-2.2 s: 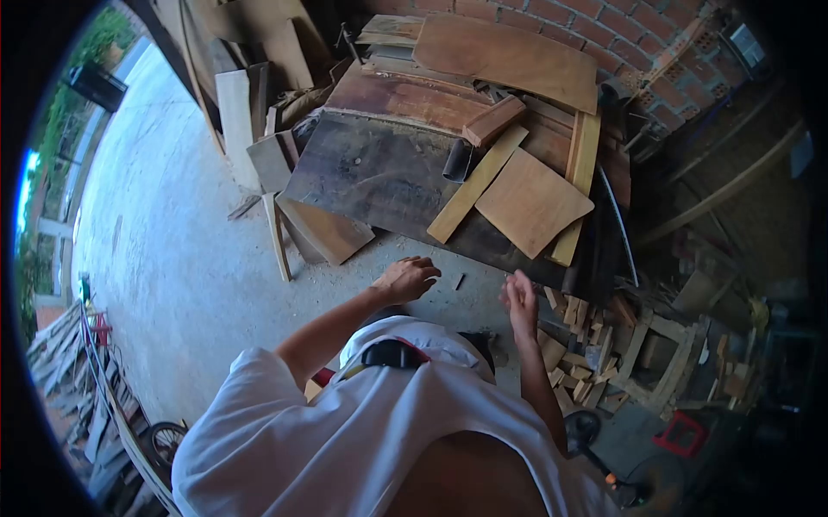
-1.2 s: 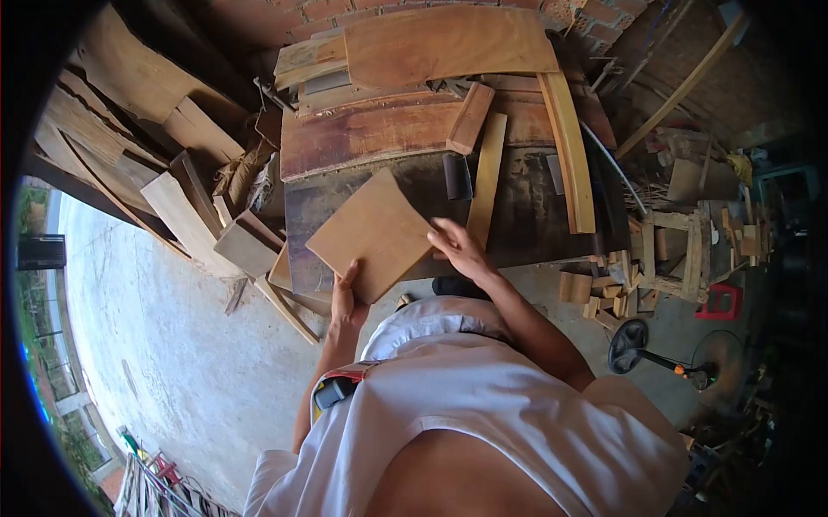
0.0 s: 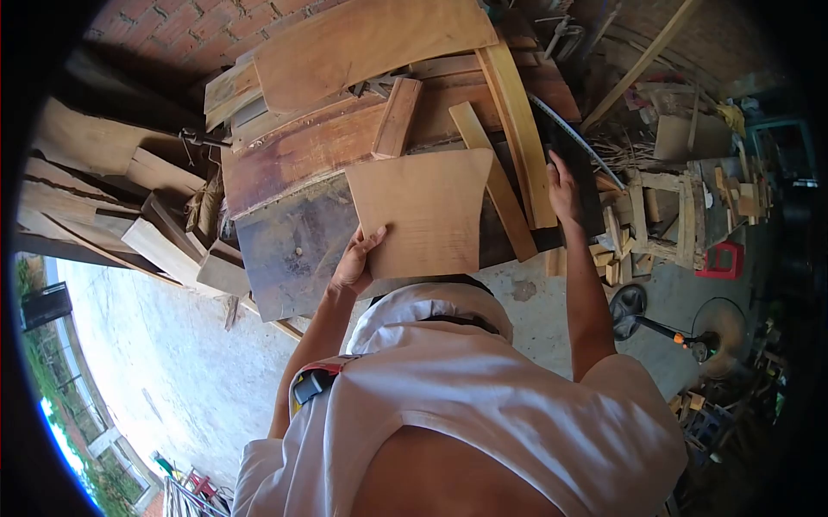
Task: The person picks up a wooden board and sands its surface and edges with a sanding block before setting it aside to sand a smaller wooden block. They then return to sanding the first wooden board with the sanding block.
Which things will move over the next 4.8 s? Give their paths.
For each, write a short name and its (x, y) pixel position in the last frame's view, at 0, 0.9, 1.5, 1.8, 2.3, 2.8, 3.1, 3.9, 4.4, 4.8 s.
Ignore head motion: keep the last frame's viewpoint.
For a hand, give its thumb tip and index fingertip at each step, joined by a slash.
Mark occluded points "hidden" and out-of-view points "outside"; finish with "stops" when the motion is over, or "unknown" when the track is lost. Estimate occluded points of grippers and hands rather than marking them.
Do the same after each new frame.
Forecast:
square wooden board with curved edge: (420, 213) (362, 244) (350, 240) stops
dark folded sandpaper: (550, 158) (435, 183) (335, 258) (345, 290) (351, 295) (390, 266) (431, 260) (372, 353) (377, 361) (374, 337)
left hand: (382, 228)/(386, 214) (320, 253)/(340, 248) (334, 260)/(357, 253) (338, 273)/(359, 279) (343, 274)/(352, 276) (387, 257)/(387, 251) (435, 256)/(436, 249) (369, 351)/(373, 353) (377, 361)/(378, 359) (374, 338)/(376, 333)
right hand: (549, 166)/(551, 151) (434, 193)/(436, 179) (350, 280)/(340, 256) (346, 321)/(338, 307) (362, 321)/(356, 310) (489, 317)/(485, 311) (543, 336)/(540, 329) (541, 333)/(539, 326) (520, 329)/(518, 320) (536, 362)/(537, 354)

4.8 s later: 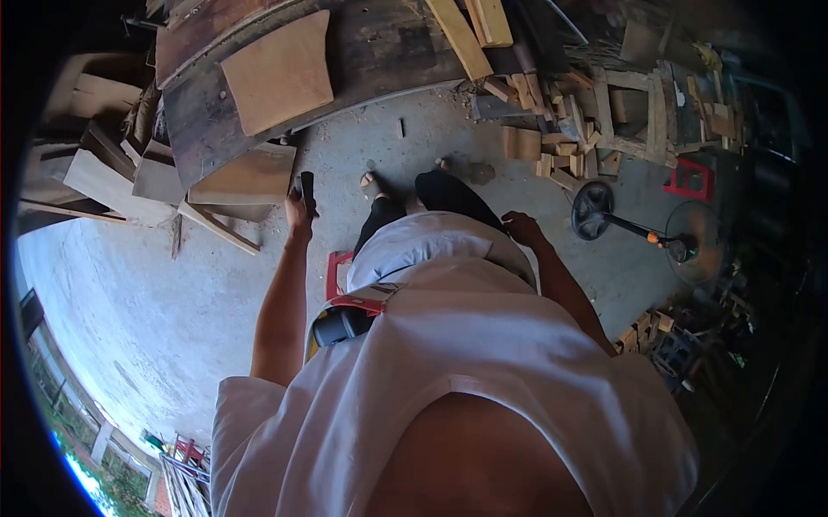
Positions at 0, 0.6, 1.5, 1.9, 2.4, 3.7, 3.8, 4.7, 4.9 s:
dark folded sandpaper: (307, 193) (389, 208) (486, 284) (510, 309) (522, 290) (391, 216) (382, 218) (315, 175) (315, 159)
left hand: (307, 193)/(310, 187) (388, 199)/(389, 193) (482, 279)/(478, 276) (508, 301)/(502, 300) (520, 286)/(516, 285) (380, 213)/(382, 207) (370, 216)/(373, 210) (311, 176)/(311, 172) (311, 161)/(311, 156)
right hand: (503, 222)/(503, 215) (561, 168)/(557, 164) (558, 191)/(550, 189) (588, 224)/(587, 223) (599, 221)/(594, 217) (378, 158)/(378, 154) (357, 171)/(357, 169) (300, 86)/(293, 80) (322, 51)/(315, 43)

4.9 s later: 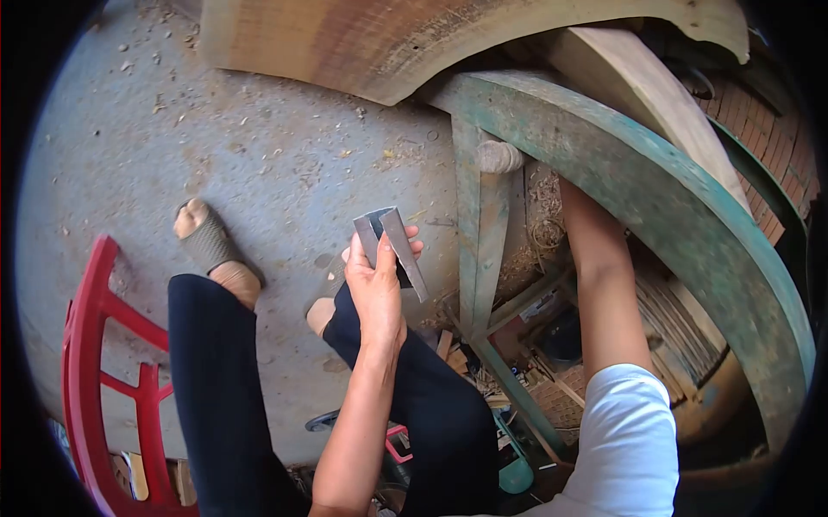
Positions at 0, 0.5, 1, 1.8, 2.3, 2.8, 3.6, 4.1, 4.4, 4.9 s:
dark folded sandpaper: (389, 247) (364, 248) (345, 377) hidden hidden outside (722, 486) hidden outside outside
small wooden sanding block: hidden hidden (555, 203) hidden hidden outside (726, 485) hidden outside outside
left hand: (384, 231)/(392, 219) (359, 231)/(362, 219) (349, 371)/(335, 348) unknown
right hand: (587, 214)/(600, 201) (598, 194)/(609, 189) (534, 193)/(563, 205) unknown

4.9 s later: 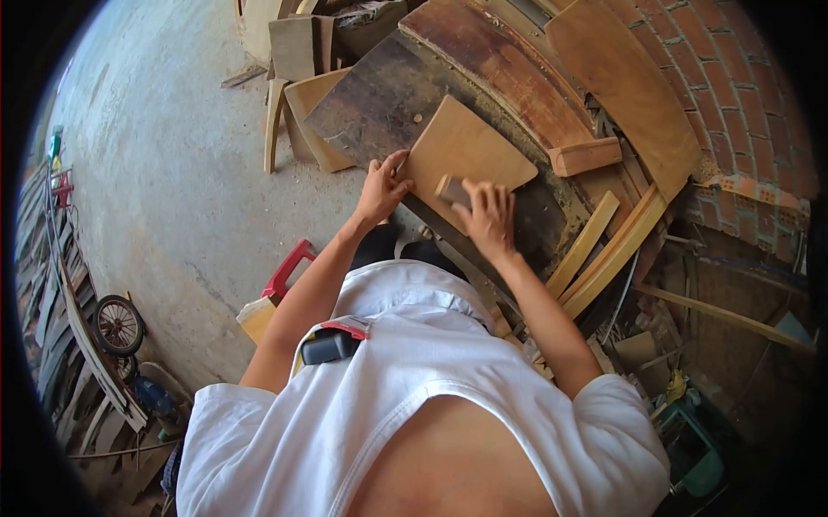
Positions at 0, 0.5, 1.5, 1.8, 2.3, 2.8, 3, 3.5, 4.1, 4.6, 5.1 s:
dark folded sandpaper: (458, 193) (501, 176) (504, 129) (442, 160) (459, 109) (518, 144) (457, 209) (446, 211) (498, 138) (467, 112) (499, 120)
small wooden sanding block: (452, 190) (496, 172) (501, 125) (437, 158) (454, 104) (514, 139) (452, 203) (441, 206) (495, 132) (463, 107) (496, 116)
right hand: (460, 205)/(470, 181) (497, 188)/(514, 172) (495, 134)/(517, 127) (443, 174)/(454, 150) (453, 120)/(472, 105) (502, 162)/(523, 148) (453, 225)/(470, 201) (453, 217)/(468, 193) (490, 150)/(510, 138) (464, 124)/(482, 110) (490, 132)/(510, 123)

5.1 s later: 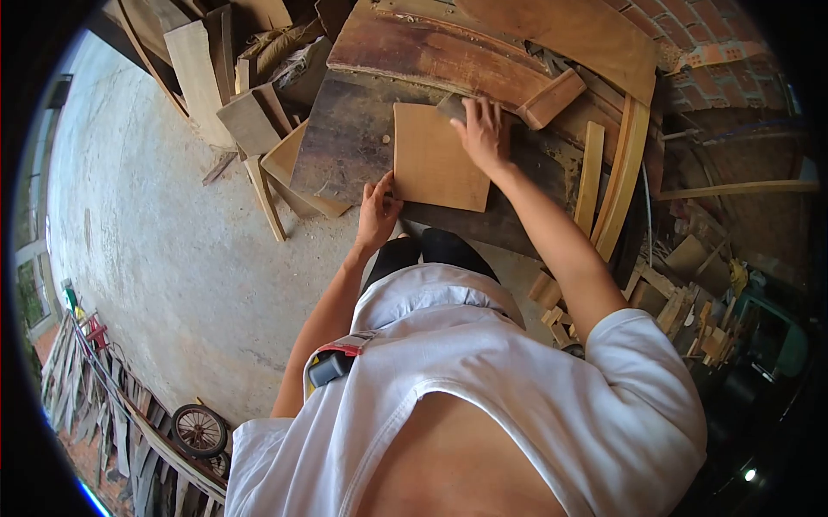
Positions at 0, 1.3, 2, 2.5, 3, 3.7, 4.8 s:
dark folded sandpaper: (455, 107) (487, 182) (504, 154) (459, 137) (434, 105) (399, 193) (495, 153)
small wooden sanding block: (450, 105) (487, 182) (500, 150) (454, 135) (429, 103) (393, 190) (492, 148)
left hand: (397, 203)/(393, 171) (427, 170)/(406, 159) (446, 226)/(459, 204) (420, 208)/(383, 164) (407, 204)/(376, 166) (374, 191)/(376, 172) (391, 203)/(397, 163)
right hand: (452, 122)/(467, 105) (493, 179)/(488, 177) (501, 160)/(519, 148) (455, 154)/(467, 132) (434, 117)/(445, 95) (407, 200)/(416, 173) (490, 164)/(510, 148)

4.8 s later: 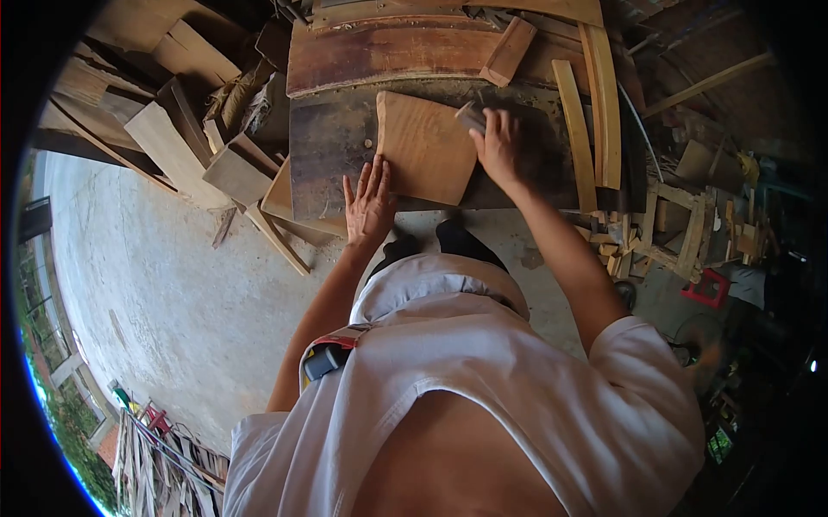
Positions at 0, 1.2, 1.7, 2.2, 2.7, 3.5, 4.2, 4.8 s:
dark folded sandpaper: (474, 120) (409, 179) (405, 185) (417, 204) (445, 194) (436, 156) (405, 129) (395, 85)
small wooden sanding block: (468, 116) (402, 177) (398, 185) (412, 205) (439, 194) (430, 152) (399, 127) (389, 83)
left hand: (393, 200)/(385, 162) (388, 208)/(369, 169) (385, 207)/(369, 169) (383, 207)/(369, 168) (391, 202)/(371, 168) (380, 205)/(381, 172) (381, 207)/(383, 172) (378, 211)/(373, 173)
right hand: (473, 133)/(486, 111) (415, 195)/(414, 165) (414, 198)/(407, 169) (431, 207)/(418, 180) (453, 206)/(455, 176) (432, 170)/(447, 149) (408, 146)/(415, 119) (392, 99)/(401, 75)

